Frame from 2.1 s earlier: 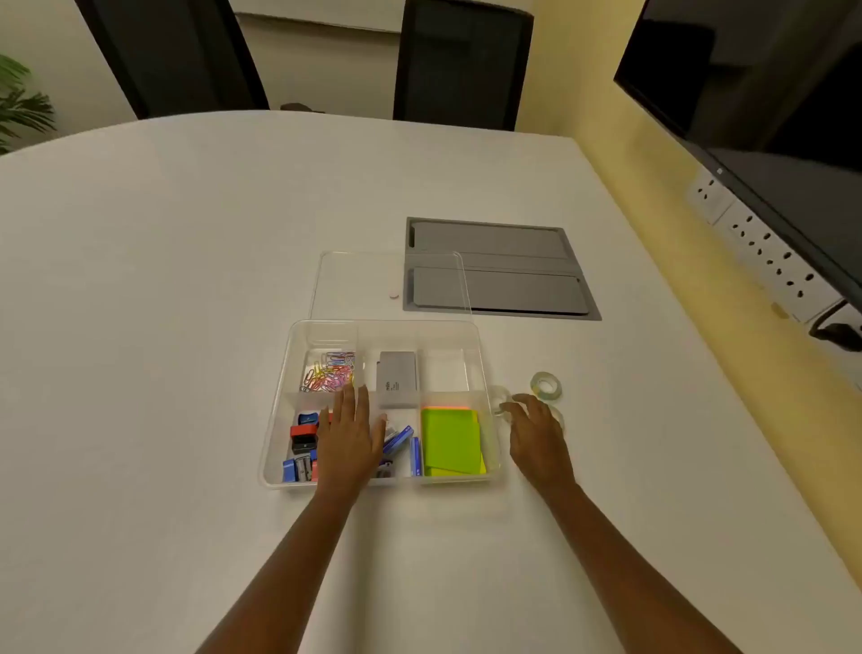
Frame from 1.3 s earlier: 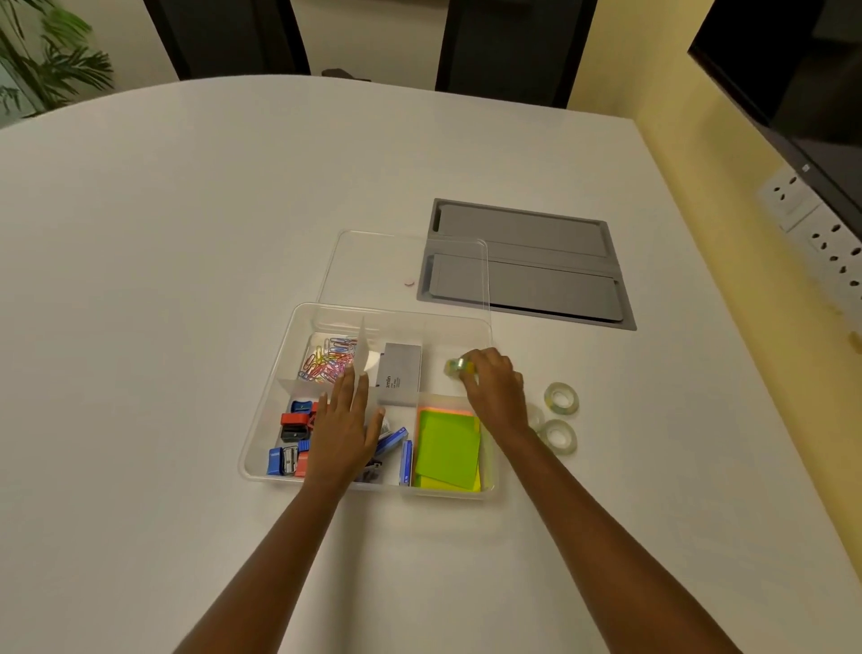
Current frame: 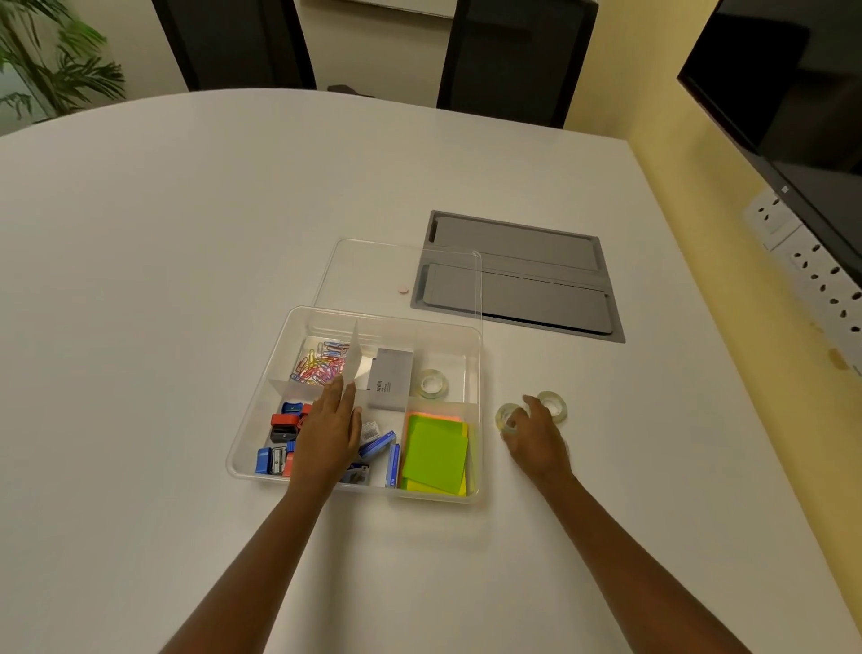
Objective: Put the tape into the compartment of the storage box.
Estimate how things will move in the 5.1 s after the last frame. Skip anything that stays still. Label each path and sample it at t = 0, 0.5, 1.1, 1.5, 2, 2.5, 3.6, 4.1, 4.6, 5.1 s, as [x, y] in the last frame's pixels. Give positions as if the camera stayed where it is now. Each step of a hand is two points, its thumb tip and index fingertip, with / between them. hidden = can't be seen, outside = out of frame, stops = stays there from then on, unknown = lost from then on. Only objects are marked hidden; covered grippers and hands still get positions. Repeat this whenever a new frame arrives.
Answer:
clear tape roll: [509, 417] [450, 383] [436, 402] stops
clear tape roll: [550, 446] [550, 446] [540, 432] [464, 373] [443, 369] [443, 369] [443, 369] [435, 373] stops
clear tape roll: [551, 405] [551, 405] [551, 405] [551, 405] [546, 408] [481, 353] [451, 389] hidden hidden hidden
left hand: [355, 411]/[349, 385] [360, 415]/[353, 383] [359, 415]/[353, 387] [359, 416]/[353, 388] [359, 414]/[353, 387] [358, 413]/[354, 386] [365, 417]/[355, 398] [365, 395]/[361, 371] [362, 396]/[358, 373] [353, 399]/[357, 369]
right hand: [507, 426]/[516, 414] [466, 378]/[465, 372] [531, 437]/[541, 416] [458, 376]/[462, 346] [539, 421]/[553, 404] [476, 366]/[484, 362] [477, 414]/[470, 393] [442, 402]/[435, 368] [445, 376]/[440, 351] [442, 390]/[432, 374]

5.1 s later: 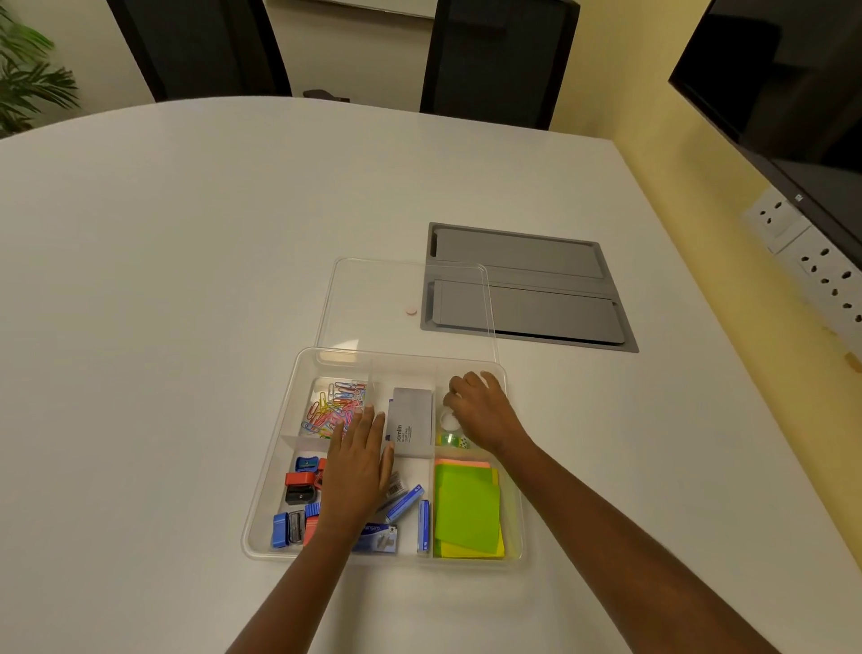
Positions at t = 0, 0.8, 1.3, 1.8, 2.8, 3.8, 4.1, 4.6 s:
clear tape roll: [453, 440] [453, 440] [453, 440] [453, 440] [458, 434] [467, 397] [470, 386] [470, 386]
left hand: [387, 449]/[377, 405] [392, 443]/[382, 425] [389, 446]/[385, 427] [392, 440]/[385, 427] [390, 440]/[385, 410] [392, 439]/[383, 417] [391, 434]/[383, 418] [388, 438]/[377, 397]
right hand: [465, 418]/[452, 401] [475, 417]/[447, 389] [465, 404]/[453, 388] [499, 434]/[495, 421] [455, 440]/[449, 425] [474, 400]/[471, 376] [453, 406]/[465, 347] [462, 395]/[481, 352]

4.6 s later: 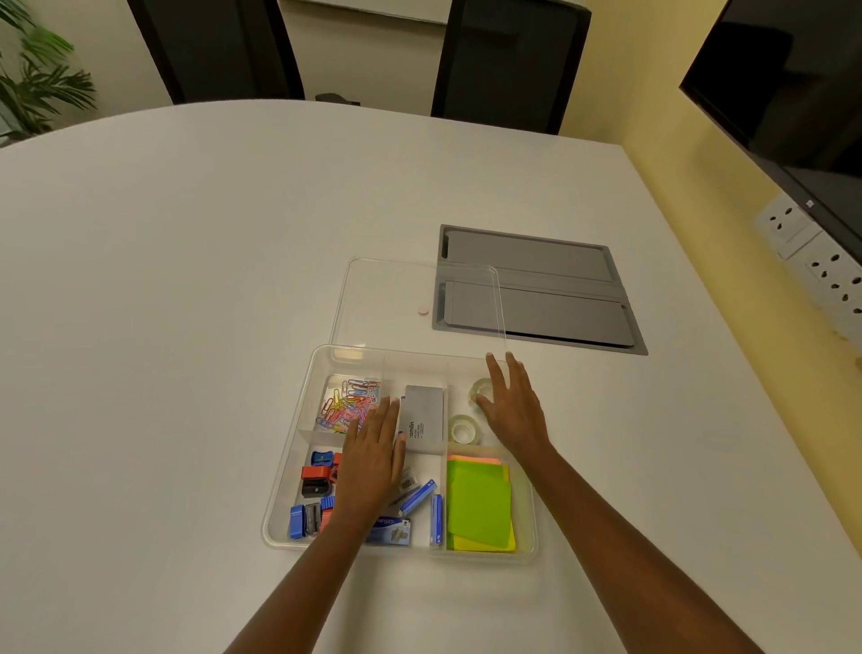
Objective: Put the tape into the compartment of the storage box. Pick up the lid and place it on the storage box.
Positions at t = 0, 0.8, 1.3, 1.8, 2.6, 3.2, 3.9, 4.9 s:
clear plastic lid: [422, 306] [422, 306] [422, 306] [421, 303] [437, 279] [457, 283] [423, 346] [409, 422]
left hand: [402, 434]/[392, 394] [313, 446]/[290, 392] [303, 339]/[314, 350] [337, 331]/[329, 325] [312, 292]/[313, 288] [266, 276]/[302, 281] [276, 389]/[276, 375] [281, 455]/[280, 435]
right hand: [474, 393]/[493, 352] [514, 443]/[530, 412] [518, 352]/[510, 365] [500, 347]/[498, 351] [554, 292]/[545, 264] [596, 283]/[605, 285] [551, 410]/[560, 385] [524, 494]/[529, 479]

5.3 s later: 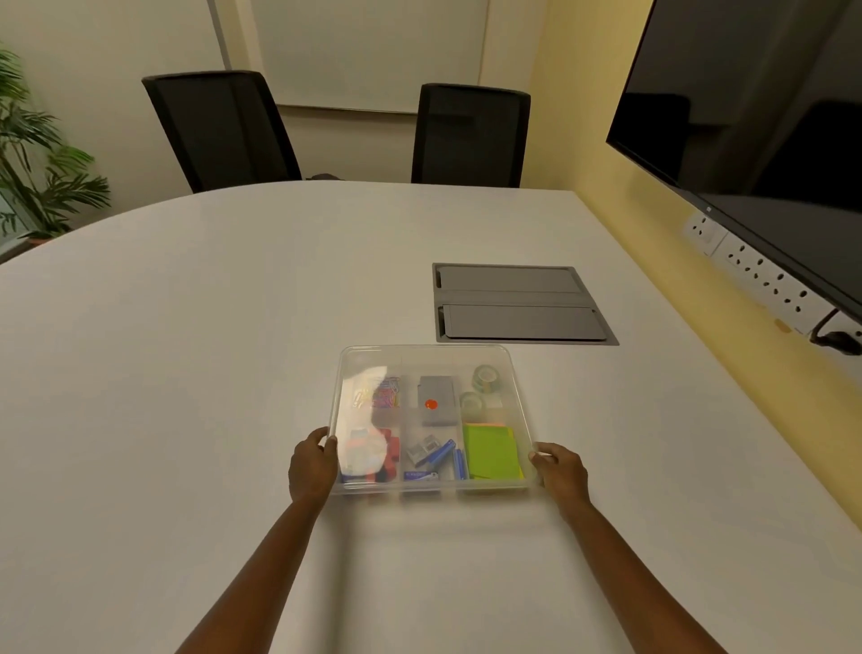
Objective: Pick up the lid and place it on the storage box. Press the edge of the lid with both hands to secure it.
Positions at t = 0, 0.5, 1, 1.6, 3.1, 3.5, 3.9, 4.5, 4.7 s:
left hand: [329, 438]/[324, 431] [347, 456]/[325, 424] [353, 446]/[331, 412] [393, 447]/[364, 409] [375, 399]/[342, 377] [374, 394]/[343, 371] [383, 377]/[355, 343] [385, 375]/[354, 345] [379, 367]/[348, 349]
right hand: [534, 458]/[534, 452] [528, 456]/[535, 434] [460, 446]/[464, 468] [498, 452]/[514, 420] [476, 370]/[498, 347] [475, 370]/[497, 346] [475, 370]/[498, 347] [478, 372]/[499, 349] [489, 381]/[505, 356]

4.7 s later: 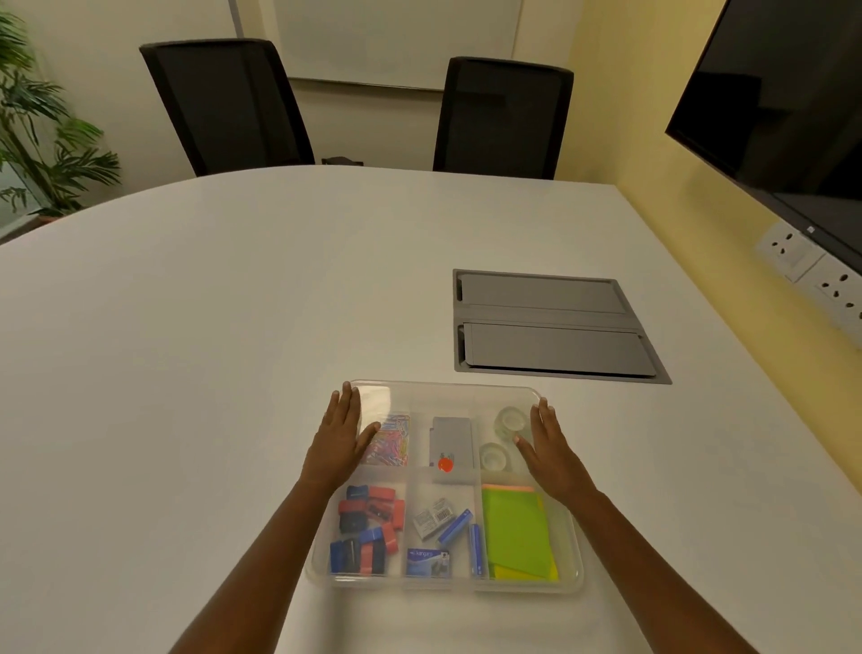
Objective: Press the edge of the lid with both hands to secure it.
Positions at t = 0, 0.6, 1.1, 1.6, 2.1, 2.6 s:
left hand: [383, 418]/[349, 386] [344, 451]/[335, 417] [375, 510]/[356, 446] [390, 536]/[365, 476] [348, 502]/[325, 463] [347, 476]/[339, 448]
right hand: [517, 436]/[538, 402] [536, 471]/[547, 434] [504, 517]/[509, 468] [491, 540]/[501, 542] [544, 516]/[567, 482] [564, 492]/[557, 506]

